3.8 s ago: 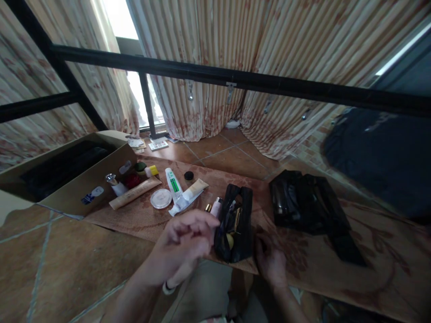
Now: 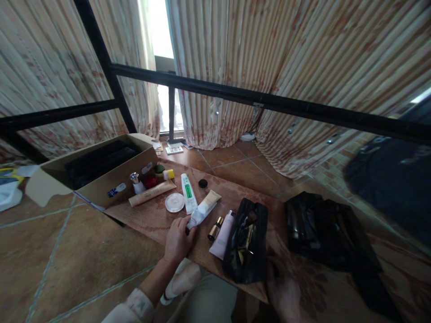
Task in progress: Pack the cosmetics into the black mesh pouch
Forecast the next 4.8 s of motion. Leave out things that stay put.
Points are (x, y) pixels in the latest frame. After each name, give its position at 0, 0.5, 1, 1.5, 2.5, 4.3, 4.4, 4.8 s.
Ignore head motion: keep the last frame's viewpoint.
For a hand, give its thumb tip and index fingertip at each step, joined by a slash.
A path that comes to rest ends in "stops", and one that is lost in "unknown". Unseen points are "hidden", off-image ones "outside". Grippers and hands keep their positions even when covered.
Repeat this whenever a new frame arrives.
crumpled white tube: (198, 215) (190, 208) (191, 209) (203, 211) stops
white and green toothpaste tube: (189, 192) (189, 192) (189, 192) (189, 192) (189, 192) hidden hidden (196, 198)
small round black jar: (203, 184) (203, 184) (203, 184) (203, 184) (205, 182) (179, 203) stops
left hand: (193, 227)/(192, 219) (184, 220)/(180, 211) (183, 222)/(175, 211) (174, 206)/(163, 199) (207, 187)/(203, 181) unknown

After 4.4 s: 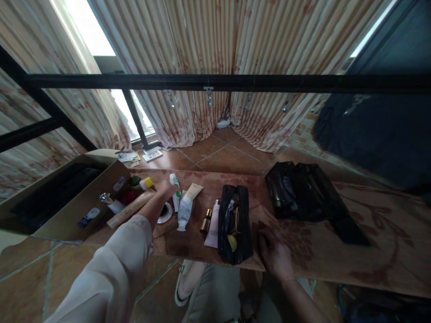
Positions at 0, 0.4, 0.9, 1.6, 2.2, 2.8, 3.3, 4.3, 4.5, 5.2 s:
pale pink cosmetic tube: (213, 225) (213, 225) (213, 225) (213, 225) (213, 225) (213, 225) (213, 225) (223, 227) (228, 225) (229, 219)
small gold and dark cosmetic bottle: (206, 222) (206, 222) (206, 222) (206, 222) (206, 222) (209, 219) (207, 224) (218, 223) (225, 220) (221, 213)
black mesh pouch: (235, 224) (235, 224) (235, 224) (235, 224) (235, 224) (235, 224) (235, 224) (244, 225) (247, 224) (254, 222)
beige cosmetic tube: (193, 192) (193, 192) (193, 192) (193, 190) (183, 203) (182, 208) stops

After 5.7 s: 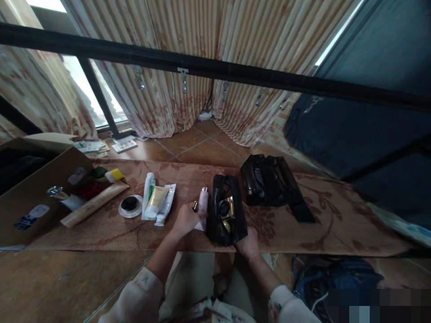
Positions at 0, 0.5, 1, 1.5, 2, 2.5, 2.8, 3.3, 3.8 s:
pale pink cosmetic tube: (202, 209) (198, 204) (213, 190) (224, 194) (221, 202) (219, 210) stops
small gold and dark cosmetic bottle: (195, 206) (184, 208) (200, 196) (224, 201) (223, 195) (215, 175) (225, 178) (225, 185) (225, 190)
left hand: (206, 214)/(201, 214) (202, 214)/(198, 209) (222, 201)/(214, 200) (224, 206)/(217, 204) (231, 197)/(224, 198) (225, 176)/(225, 178) (231, 183)/(231, 181) (229, 187)/(228, 187) (202, 198)/(203, 194)

